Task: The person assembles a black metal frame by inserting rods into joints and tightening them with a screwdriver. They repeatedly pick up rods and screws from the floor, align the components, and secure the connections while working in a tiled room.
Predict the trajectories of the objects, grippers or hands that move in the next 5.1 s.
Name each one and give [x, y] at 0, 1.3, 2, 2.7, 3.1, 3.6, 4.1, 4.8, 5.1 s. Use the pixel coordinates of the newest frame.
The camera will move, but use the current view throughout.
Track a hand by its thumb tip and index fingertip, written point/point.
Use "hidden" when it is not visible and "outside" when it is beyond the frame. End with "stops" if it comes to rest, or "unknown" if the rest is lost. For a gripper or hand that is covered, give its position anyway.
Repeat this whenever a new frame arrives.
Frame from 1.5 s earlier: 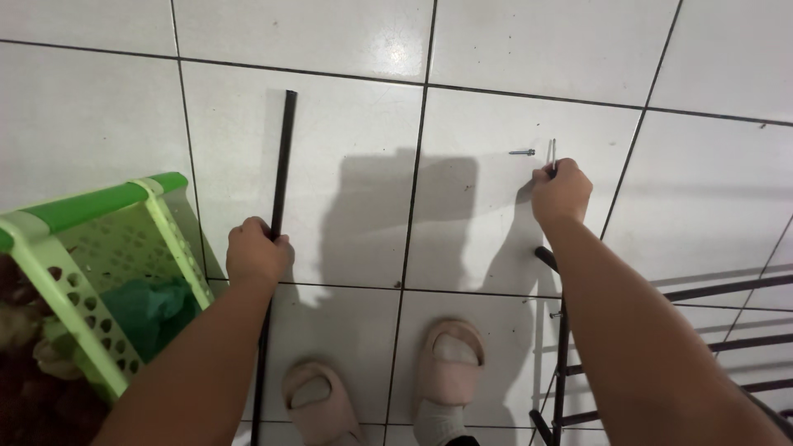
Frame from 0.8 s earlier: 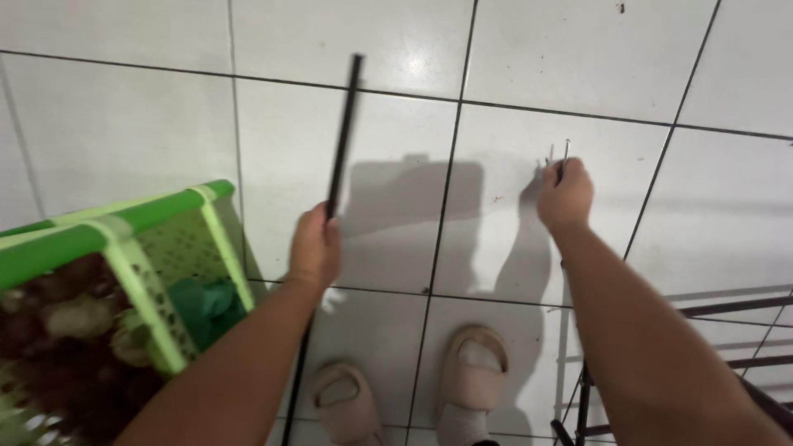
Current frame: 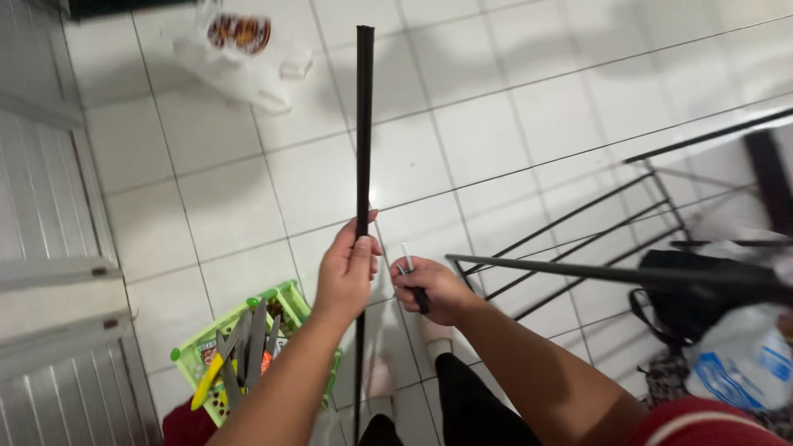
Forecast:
black metal rod: [362, 266] outside outside outside outside outside outside outside outside
black-handled screwdriver: [415, 282] outside outside outside outside outside outside outside outside
left hand: [367, 240]/[375, 215] outside outside outside/[782, 404] outside outside outside outside outside

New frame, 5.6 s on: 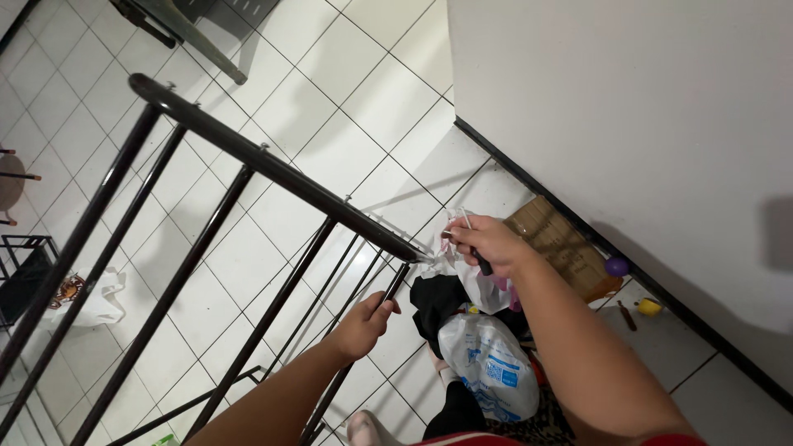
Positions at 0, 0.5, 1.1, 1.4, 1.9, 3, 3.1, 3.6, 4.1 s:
black metal rod: [339, 378] [340, 374] [344, 375] [347, 375] [352, 380] [402, 290] [402, 290] [406, 288] [409, 287]
black-handled screwdriver: [477, 248] [461, 231] [446, 240] [446, 234] [452, 231] [461, 230] [458, 232] [471, 238] hidden
small silver screw: [442, 235] [434, 238] [427, 258] [427, 257] [431, 251] [442, 245] [443, 245] [446, 244] [450, 245]
left hand: [390, 303]/[396, 314] [395, 305]/[399, 316] [399, 305]/[402, 318] [402, 305]/[407, 317] [406, 304]/[411, 314] [412, 293]/[414, 302] stops
right hand: [453, 231]/[446, 234] [442, 241]/[436, 240] [439, 255]/[433, 253] [433, 253]/[431, 250] [435, 246]/[433, 246] [436, 237]/[449, 243] [433, 237]/[448, 247] [444, 237]/[448, 241] [443, 237]/[450, 249]

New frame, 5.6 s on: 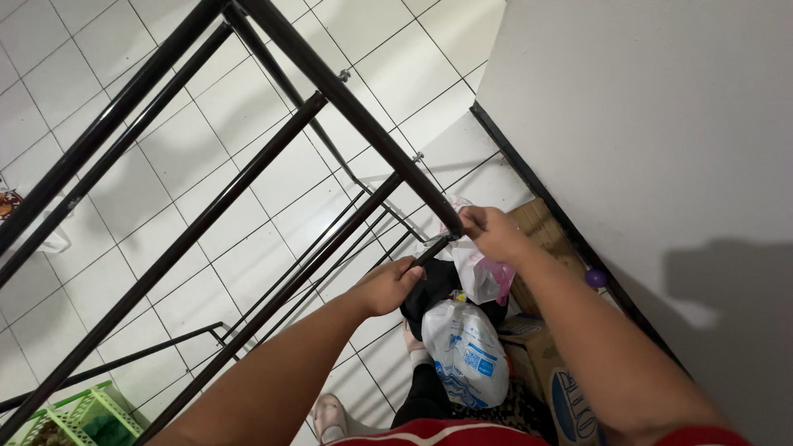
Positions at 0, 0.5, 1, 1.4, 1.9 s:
black metal rod: [415, 263] [416, 264] [417, 266] [342, 355] [336, 361]
black-handled screwdriver: hidden hidden [478, 313] [476, 289] [462, 314]
left hand: [419, 269]/[419, 278] [421, 267]/[420, 278] [431, 271]/[423, 272] [394, 341]/[389, 326] outside
right hand: [456, 220]/[458, 230] [452, 221]/[450, 225] [473, 271]/[460, 277] [475, 235]/[470, 252] [437, 277]/[437, 275]

